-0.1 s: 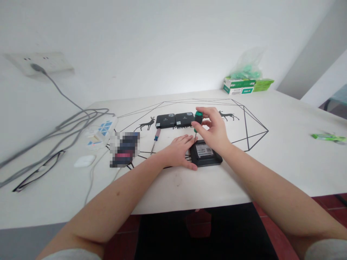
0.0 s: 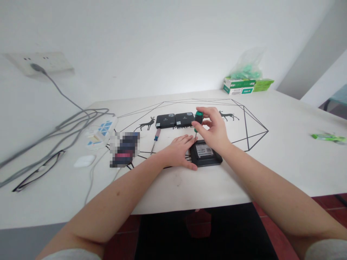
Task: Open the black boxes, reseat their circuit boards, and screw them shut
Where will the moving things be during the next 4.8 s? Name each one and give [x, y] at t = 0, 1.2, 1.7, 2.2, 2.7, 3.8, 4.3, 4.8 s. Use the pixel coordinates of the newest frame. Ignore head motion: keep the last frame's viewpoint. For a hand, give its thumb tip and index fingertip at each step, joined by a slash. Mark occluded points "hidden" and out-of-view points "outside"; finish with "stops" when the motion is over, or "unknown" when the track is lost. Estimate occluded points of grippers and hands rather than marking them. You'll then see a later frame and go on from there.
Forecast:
right hand: [195, 123]/[195, 111] [196, 122]/[195, 112] [193, 126]/[193, 113] [195, 124]/[197, 112] [197, 123]/[200, 110] [198, 119]/[196, 116] [202, 119]/[193, 116] [198, 119]/[196, 114]

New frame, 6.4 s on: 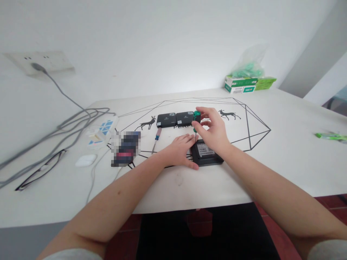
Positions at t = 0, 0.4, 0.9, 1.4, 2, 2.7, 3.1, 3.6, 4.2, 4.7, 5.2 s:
right hand: [195, 123]/[195, 110] [197, 122]/[198, 109] [199, 123]/[196, 111] [195, 122]/[198, 109] [196, 122]/[198, 110] [202, 119]/[195, 111] [200, 120]/[197, 110] [197, 122]/[196, 110] [202, 120]/[196, 110] [194, 124]/[193, 111] [195, 123]/[195, 111]

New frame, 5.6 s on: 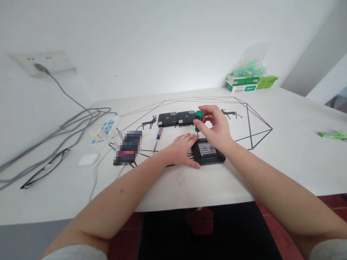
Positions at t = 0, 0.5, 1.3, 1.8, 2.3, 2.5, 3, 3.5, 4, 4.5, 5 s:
green-handled screwdriver: [198, 124] [199, 125] [198, 124] [198, 124] [200, 123] [200, 123] [199, 134] [198, 125] [192, 124] [196, 124] [198, 123]
left hand: [203, 170]/[199, 137] [202, 168]/[200, 137] [202, 170]/[199, 136] [202, 170]/[199, 136] [202, 170]/[199, 136] [202, 170]/[199, 135] [204, 172]/[206, 141] [203, 170]/[200, 138] [203, 169]/[196, 134] [200, 168]/[199, 134] [201, 169]/[199, 134]
right hand: [196, 121]/[197, 110] [193, 122]/[196, 113] [199, 123]/[197, 110] [199, 122]/[199, 108] [200, 120]/[203, 106] [201, 119]/[204, 106] [198, 129]/[195, 118] [199, 121]/[197, 112] [187, 119]/[186, 113] [195, 113]/[192, 111] [196, 117]/[195, 111]

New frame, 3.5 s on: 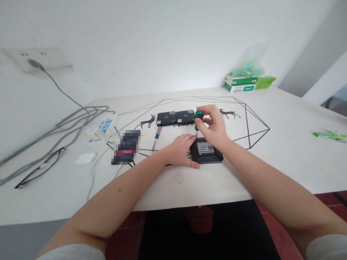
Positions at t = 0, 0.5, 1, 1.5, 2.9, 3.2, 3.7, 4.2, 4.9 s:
right hand: [198, 120]/[196, 111] [186, 118]/[185, 112] [194, 113]/[191, 110] [195, 116]/[194, 110] [196, 117]/[195, 107] [189, 123]/[192, 109] [190, 123]/[192, 109] stops

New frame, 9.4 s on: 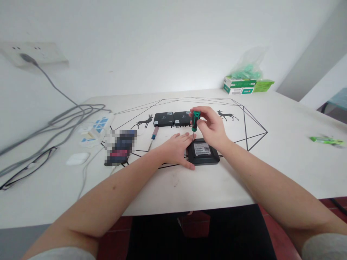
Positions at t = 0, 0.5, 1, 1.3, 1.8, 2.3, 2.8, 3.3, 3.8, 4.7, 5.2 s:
right hand: [196, 121]/[191, 112] [194, 119]/[191, 111] [190, 123]/[190, 113] [198, 118]/[191, 111] [192, 122]/[192, 110] [193, 122]/[194, 111] [194, 121]/[195, 110] [189, 124]/[191, 114] [191, 121]/[193, 114] [192, 121]/[192, 109] [194, 120]/[194, 109]

